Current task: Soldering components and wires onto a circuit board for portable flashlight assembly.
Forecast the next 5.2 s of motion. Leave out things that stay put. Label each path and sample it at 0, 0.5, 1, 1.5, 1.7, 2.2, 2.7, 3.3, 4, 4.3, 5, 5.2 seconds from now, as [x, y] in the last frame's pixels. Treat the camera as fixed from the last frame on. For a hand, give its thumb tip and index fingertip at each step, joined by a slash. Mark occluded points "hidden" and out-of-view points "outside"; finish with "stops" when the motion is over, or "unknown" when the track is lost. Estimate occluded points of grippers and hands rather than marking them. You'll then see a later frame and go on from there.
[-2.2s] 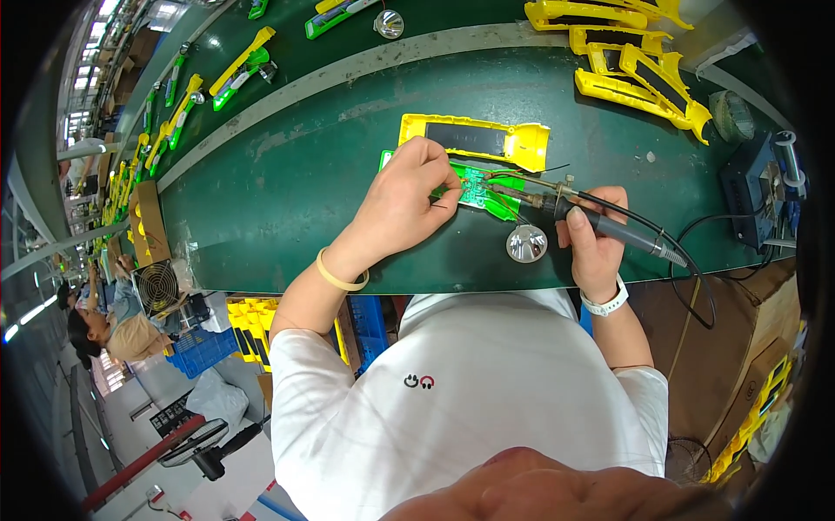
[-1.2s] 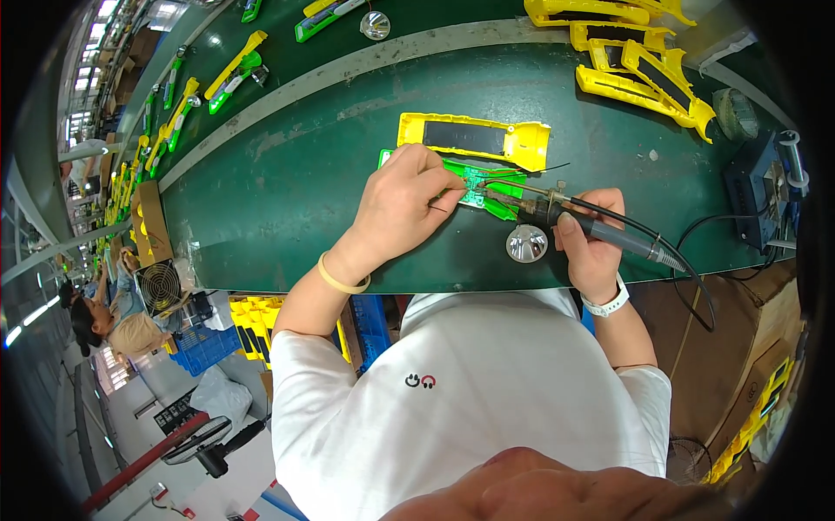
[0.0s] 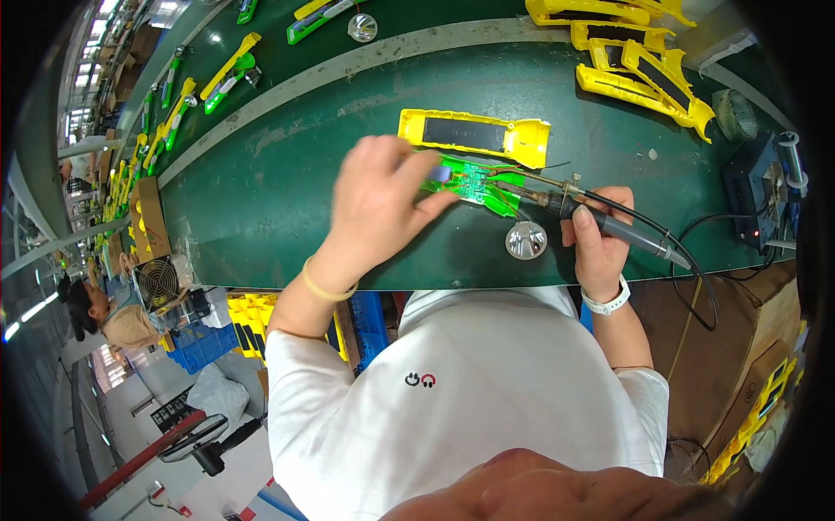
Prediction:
grey soldering iron with solder feeder: [596, 220] [604, 226] [591, 225] [636, 220] [647, 177] [590, 137] [609, 180] [614, 184] [600, 144] [601, 147] [611, 186] [600, 183]
green flashlight body with circuit board and reflector: [457, 180] [457, 180] [457, 180] [457, 180] [457, 180] [444, 169] [441, 166] [445, 164] [451, 171] [465, 176] [457, 168] [456, 168]
yellow flashlight cover with solar panel: [471, 134] [471, 134] [471, 134] [471, 134] [471, 134] [482, 137] [481, 141] [485, 139] stops
left hand: [442, 193]/[427, 180] [449, 194]/[459, 182] [450, 198]/[466, 188] [458, 200]/[473, 183] [520, 181]/[529, 154] [488, 154]/[493, 148] [491, 160]/[493, 154] [496, 155]/[497, 150] [496, 157]/[495, 143] [474, 174]/[470, 145] [497, 159]/[503, 153] [496, 158]/[501, 153]
right hand: [575, 211]/[592, 201] [584, 221]/[600, 209] [556, 221]/[580, 208] [642, 221]/[646, 205] [652, 180]/[658, 162] [592, 135]/[600, 121] [594, 177]/[609, 167] [595, 179]/[611, 170] [588, 143]/[596, 130] [588, 148]/[599, 135] [594, 181]/[609, 172] [584, 182]/[601, 174]

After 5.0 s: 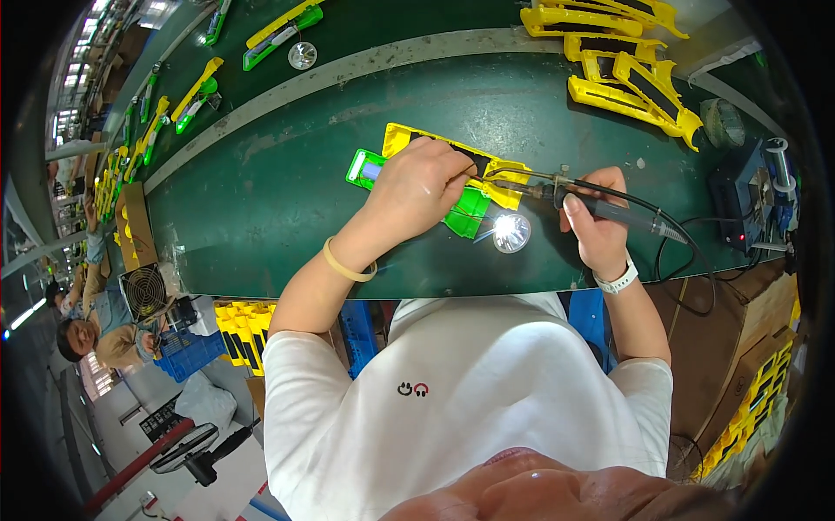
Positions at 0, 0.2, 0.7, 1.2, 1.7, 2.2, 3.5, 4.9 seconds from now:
grey soldering iron with solder feeder: [583, 204] [572, 201] [572, 165] [570, 166] [578, 166] [522, 170] [731, 175] [621, 181]
green flashlight body with circuit board and reflector: [420, 190] [419, 190] [419, 190] [419, 190] [432, 194] [432, 194] [418, 191] [379, 2]
yellow flashlight cover with solar panel: [457, 160] [456, 159] [456, 158] [456, 161] [464, 162] [455, 153] [457, 162] outside
yellow flashlight cover with solar panel: [656, 95] [656, 95] [656, 95] [656, 95] [656, 95] [656, 95] [656, 95] [530, 123]
left hand: [462, 179]/[468, 172] [462, 178]/[467, 172] [463, 177]/[467, 169] [465, 178]/[467, 168] [402, 170]/[399, 154] [405, 151]/[408, 144] [401, 151]/[400, 146] [364, 24]/[356, 1]
right hand: [565, 200]/[582, 190] [555, 201]/[574, 191] [557, 164]/[571, 149] [555, 164]/[568, 150] [566, 164]/[578, 153] [495, 169]/[516, 160] [732, 157]/[732, 143] [625, 188]/[619, 164]

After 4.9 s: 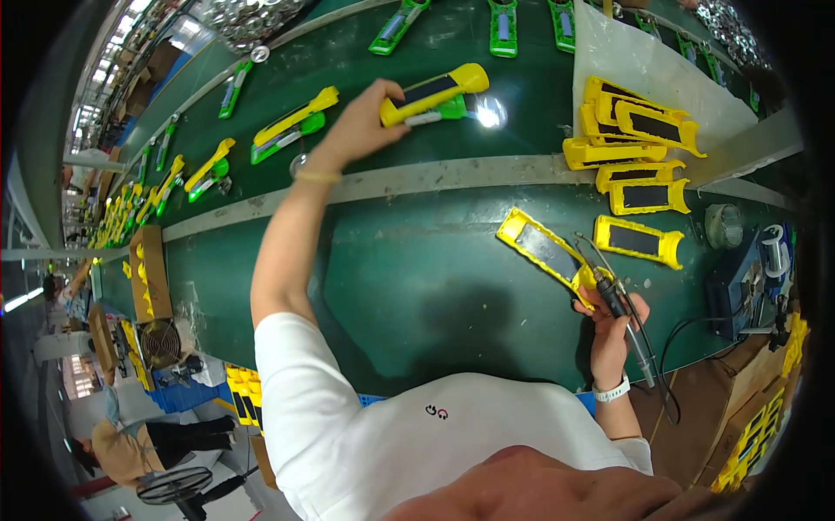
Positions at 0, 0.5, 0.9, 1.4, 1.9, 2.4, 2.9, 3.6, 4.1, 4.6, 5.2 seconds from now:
grey soldering iron with solder feeder: [621, 313] [612, 318] [588, 272] [630, 330] [594, 339] [590, 335] [603, 335] [605, 334] [600, 335] [601, 331] [665, 275]
green flashlight body with circuit board and reflector: [424, 113] [415, 131] stops
yellow flashlight cover with solar panel: [433, 91] [426, 125] stops
green flashlight body with circuit board and reflector: [398, 26] [379, 21] [486, 305] [494, 315] [509, 309] stops
yellow flashlight cover with solar panel: [548, 254] [542, 261] [500, 258] [509, 254] stops
left hand: [405, 133]/[400, 105] [382, 44]/[356, 27] [450, 309]/[464, 273] [470, 315]/[482, 303] [490, 314]/[494, 310] [493, 315]/[495, 311] [496, 312]/[498, 308] [492, 320]/[505, 314] [492, 321]/[508, 313] [492, 319]/[511, 310] [555, 271]/[550, 260]
right hand: [624, 322]/[621, 294] [612, 334]/[612, 306] [602, 275]/[586, 257] [628, 333]/[638, 312] [575, 337]/[595, 326] [568, 332]/[588, 322] [592, 335]/[602, 321] [593, 332]/[606, 321] [581, 334]/[597, 324] [590, 331]/[602, 320] [668, 272]/[664, 259]

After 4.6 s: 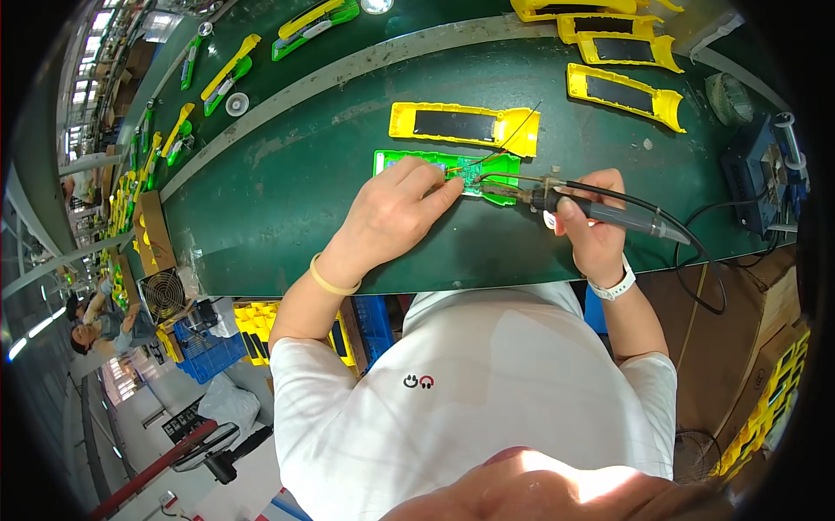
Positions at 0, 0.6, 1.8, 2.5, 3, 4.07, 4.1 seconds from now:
grey soldering iron with solder feeder: [581, 207] [652, 125] [608, 166] [594, 126] [609, 156] [635, 157] [629, 159]
green flashlight body with circuit board and reflector: [450, 175] [450, 175] [439, 150] [442, 150] [458, 175] [467, 182] [467, 182]
yellow flashlight cover with solar panel: [463, 126] [463, 126] [479, 124] [482, 122] [500, 151] stops
left hand: [437, 198]/[456, 185] [502, 132]/[494, 120] [484, 143]/[486, 136] [491, 139]/[492, 133] [504, 170]/[508, 165] [504, 171]/[509, 162] [491, 165]/[496, 157]
right hand: [565, 205]/[580, 192] [653, 119]/[645, 106] [581, 163]/[595, 154] [582, 122]/[589, 106] [600, 151]/[604, 139] [626, 146]/[637, 140] [616, 148]/[627, 141]

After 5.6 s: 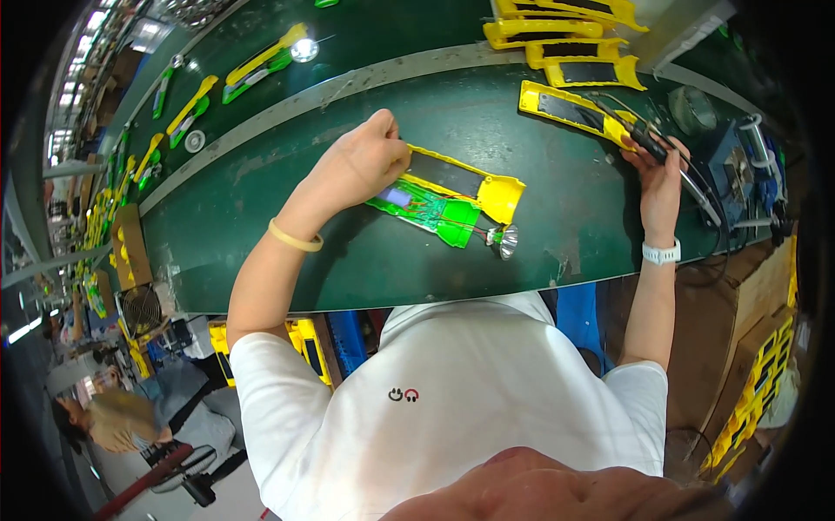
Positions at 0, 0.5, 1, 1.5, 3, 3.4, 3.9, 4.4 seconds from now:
grey soldering iron with solder feeder: [663, 156] [614, 188] [608, 157] [600, 162] [600, 203] [584, 211] [575, 208] [590, 206]
green flashlight body with circuit board and reflector: [420, 208] [416, 205] [413, 188] [380, 30] stops
yellow flashlight cover with solar panel: [457, 178] [454, 175] [426, 166] [379, 17] stops
green flashlight body with circuit board and reflector: hidden hidden outside outside [461, 185] [464, 184] [467, 183] [470, 179]
yellow flashlight cover with solar panel: [575, 113] [531, 127] [509, 115] [506, 116] [477, 145] stops
left hand: [397, 167]/[400, 165] [414, 153]/[415, 140] [384, 191]/[382, 159] outside [443, 200]/[453, 180] [460, 196]/[462, 187] [463, 192]/[463, 183] [466, 188]/[465, 173]
right hand: [673, 155]/[660, 137] [638, 186]/[614, 164] [625, 159]/[605, 142] [614, 166]/[601, 150] [593, 196]/[596, 183] [563, 204]/[581, 196] [552, 203]/[569, 194] [576, 200]/[590, 191]

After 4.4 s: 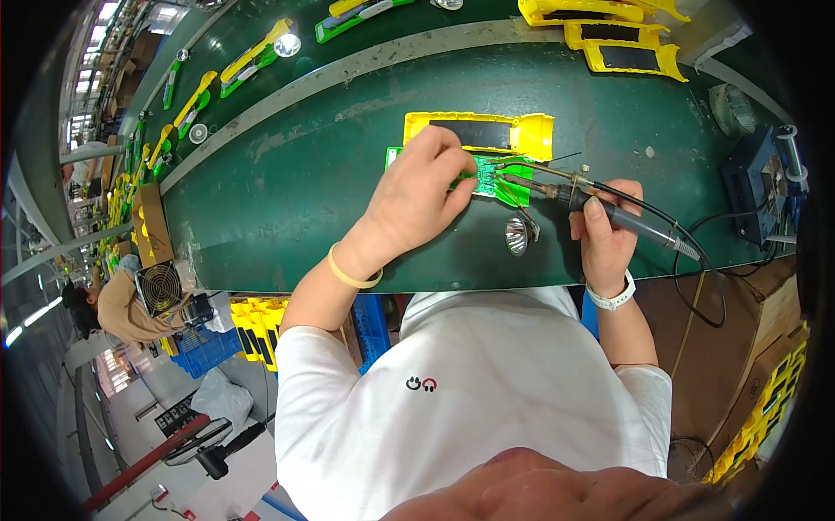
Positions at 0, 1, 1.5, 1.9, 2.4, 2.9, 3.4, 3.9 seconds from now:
grey soldering iron with solder feeder: [603, 211] [597, 211] [637, 150] [631, 107] [650, 171] [618, 168] [622, 136] [618, 139]
green flashlight body with circuit board and reflector: [466, 175] [475, 167] [475, 167] [475, 167] [468, 171] [467, 172] [471, 169] [482, 166]
yellow flashlight cover with solar panel: [478, 134] [478, 134] [478, 134] [478, 134] [494, 138] [498, 139] [503, 137] [509, 137]
left hand: [462, 184]/[460, 169] [467, 195]/[477, 182] [471, 194]/[487, 176] [521, 162]/[525, 147] [503, 150]/[507, 145] [503, 154]/[508, 148] [508, 150]/[510, 148] [503, 151]/[506, 139]
right hand: [586, 204]/[604, 193] [576, 203]/[594, 195] [666, 161]/[638, 131] [649, 110]/[620, 85] [636, 159]/[644, 154] [595, 162]/[609, 159] [614, 131]/[618, 119] [611, 133]/[614, 126]

